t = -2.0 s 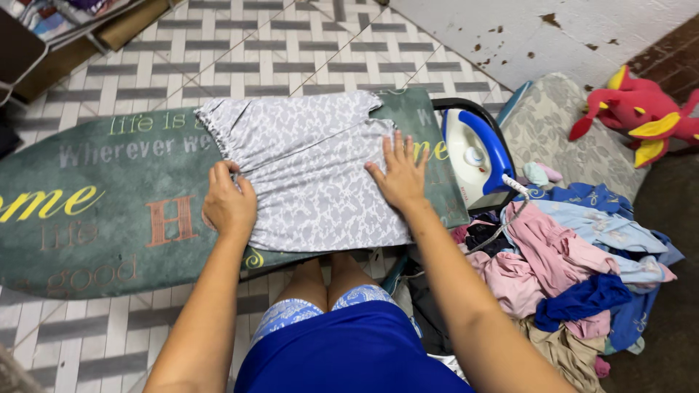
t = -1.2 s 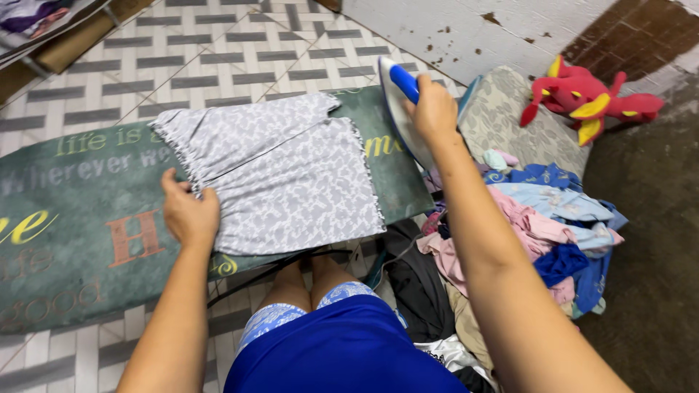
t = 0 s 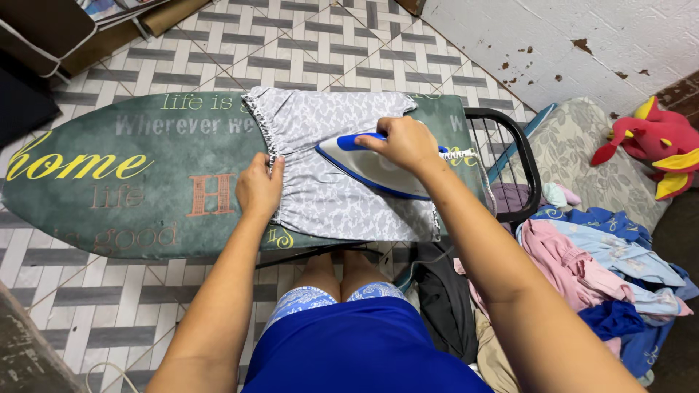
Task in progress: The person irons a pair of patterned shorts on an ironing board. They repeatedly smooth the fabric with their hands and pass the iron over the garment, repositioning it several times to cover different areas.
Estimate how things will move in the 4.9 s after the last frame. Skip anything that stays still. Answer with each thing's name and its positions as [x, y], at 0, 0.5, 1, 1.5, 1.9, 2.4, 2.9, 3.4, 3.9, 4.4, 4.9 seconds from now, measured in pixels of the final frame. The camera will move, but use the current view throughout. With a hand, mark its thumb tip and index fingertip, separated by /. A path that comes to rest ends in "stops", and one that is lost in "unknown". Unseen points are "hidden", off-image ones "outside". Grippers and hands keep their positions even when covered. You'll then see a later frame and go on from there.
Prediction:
blue and white iron: [377, 167] [362, 179] [354, 171] [446, 156] [452, 158] [451, 157] [460, 156] [420, 176] [405, 171] [393, 176] [380, 178]
left hand: [282, 159]/[270, 163] [277, 157]/[267, 162] [277, 157]/[266, 161] [277, 157]/[266, 160] [280, 157]/[267, 161] [273, 157]/[263, 163] [280, 171]/[266, 160] [280, 171]/[281, 162] [285, 176]/[280, 160] stops
right hand: [356, 147]/[384, 145] [342, 164]/[367, 155] [327, 160]/[353, 150] [433, 124]/[455, 130] [440, 128]/[462, 130] [442, 123]/[464, 131] [444, 137]/[466, 132] [404, 161]/[426, 153] [387, 156]/[410, 151] [373, 160]/[395, 153] [362, 161]/[386, 156]

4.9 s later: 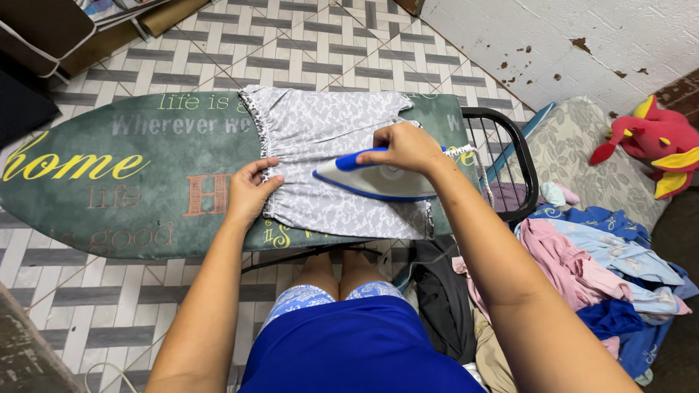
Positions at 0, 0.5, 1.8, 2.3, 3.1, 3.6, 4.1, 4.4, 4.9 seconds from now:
blue and white iron: [377, 177] [369, 170] [369, 179] [360, 185] [349, 188] [447, 176] [513, 145] [509, 147] [505, 134]
left hand: [282, 180]/[275, 162] [282, 180]/[276, 162] [287, 194]/[280, 166] [287, 197]/[279, 165] [286, 199]/[279, 166] [286, 198]/[280, 167] [275, 192]/[269, 167] [278, 189]/[275, 169] [285, 216]/[280, 185]
right hand: [359, 161]/[383, 156] [348, 153]/[373, 149] [345, 170]/[368, 161] [335, 171]/[360, 162] [325, 179]/[350, 169] [431, 155]/[450, 159] [510, 119]/[521, 139] [495, 128]/[514, 134] [410, 197]/[432, 186]

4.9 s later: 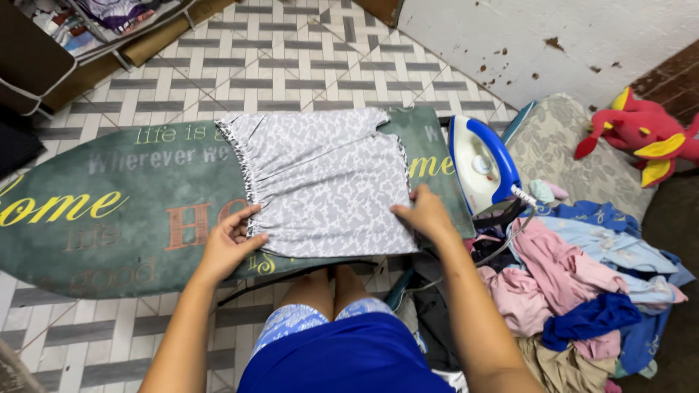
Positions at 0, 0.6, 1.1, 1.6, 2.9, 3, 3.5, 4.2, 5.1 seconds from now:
gray and white patterned shorts: [322, 182] [319, 179] [317, 167] [348, 246] [325, 199] [329, 202] [328, 195] [331, 195] [345, 185]
left hand: [267, 237]/[260, 206] [256, 249]/[256, 218] [216, 212]/[212, 199] [196, 170]/[208, 181] [253, 164]/[239, 160] [257, 158]/[243, 155] [259, 189]/[243, 197] [263, 197]/[248, 203] [346, 204]/[339, 175]
right hand: [393, 209]/[414, 196] [409, 226]/[417, 222] [473, 170]/[468, 165] [570, 115]/[568, 103] [387, 116]/[394, 117] [383, 111]/[390, 110] [409, 184]/[426, 196] [421, 198]/[430, 203] [412, 174]/[431, 151]

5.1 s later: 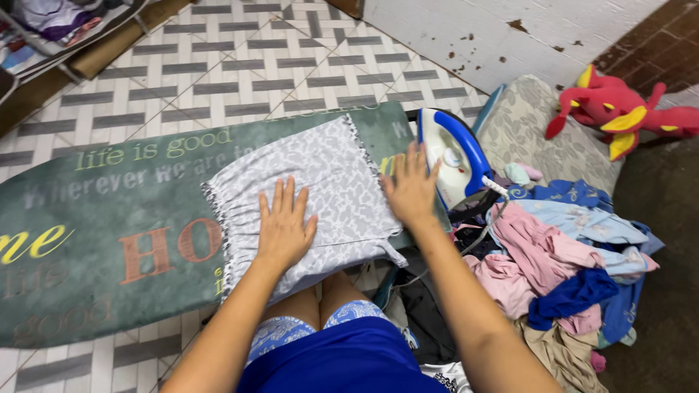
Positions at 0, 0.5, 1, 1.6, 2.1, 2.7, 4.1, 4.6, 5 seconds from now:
gray and white patterned shorts: [311, 199] [303, 203] [298, 215] [297, 223] [298, 226] [292, 225] [298, 217] stops
blue and white iron: [453, 156] [440, 142] [315, 163] [260, 166] [221, 178] [207, 181] [345, 150] [348, 158] [353, 153]
left hand: [314, 219]/[304, 189] [371, 196]/[368, 164] [202, 176]/[183, 167] [203, 183]/[196, 185] [203, 180]/[196, 185] [206, 181]/[195, 185] [199, 179]/[193, 184] [194, 179]/[185, 184] [199, 183]/[182, 184]
right hand: [382, 178]/[400, 153] [446, 130]/[458, 118] [324, 144]/[349, 136] [294, 142]/[323, 136] [267, 148]/[295, 140] [247, 160]/[277, 146] [356, 115]/[382, 117] [361, 127]/[385, 127] [361, 118]/[386, 119]

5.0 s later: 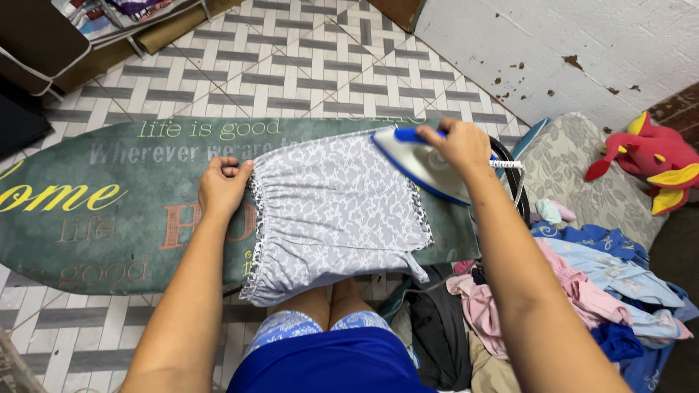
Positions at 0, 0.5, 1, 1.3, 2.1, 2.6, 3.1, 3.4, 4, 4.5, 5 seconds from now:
blue and white iron: [426, 162] [446, 150] [385, 175] [368, 176] [340, 187] [329, 180] [322, 188] [320, 188] [393, 189] [425, 185] [384, 211]
left hand: [251, 166]/[235, 165] [265, 192]/[251, 196] [260, 188]/[251, 195] [260, 189]/[250, 194] [261, 190]/[250, 194] [256, 187]/[249, 193] [256, 187]/[250, 194] [256, 188]/[250, 194] [256, 190]/[252, 196] [265, 194]/[247, 190] [259, 191]/[248, 193]
right hand: [418, 129]/[440, 134] [446, 118]/[470, 129] [366, 153]/[390, 149] [353, 154]/[379, 152] [319, 166]/[347, 160] [307, 156]/[337, 154] [299, 165]/[330, 160] [298, 165]/[330, 162] [380, 164]/[404, 160] [423, 159]/[446, 159] [371, 202]/[397, 190]

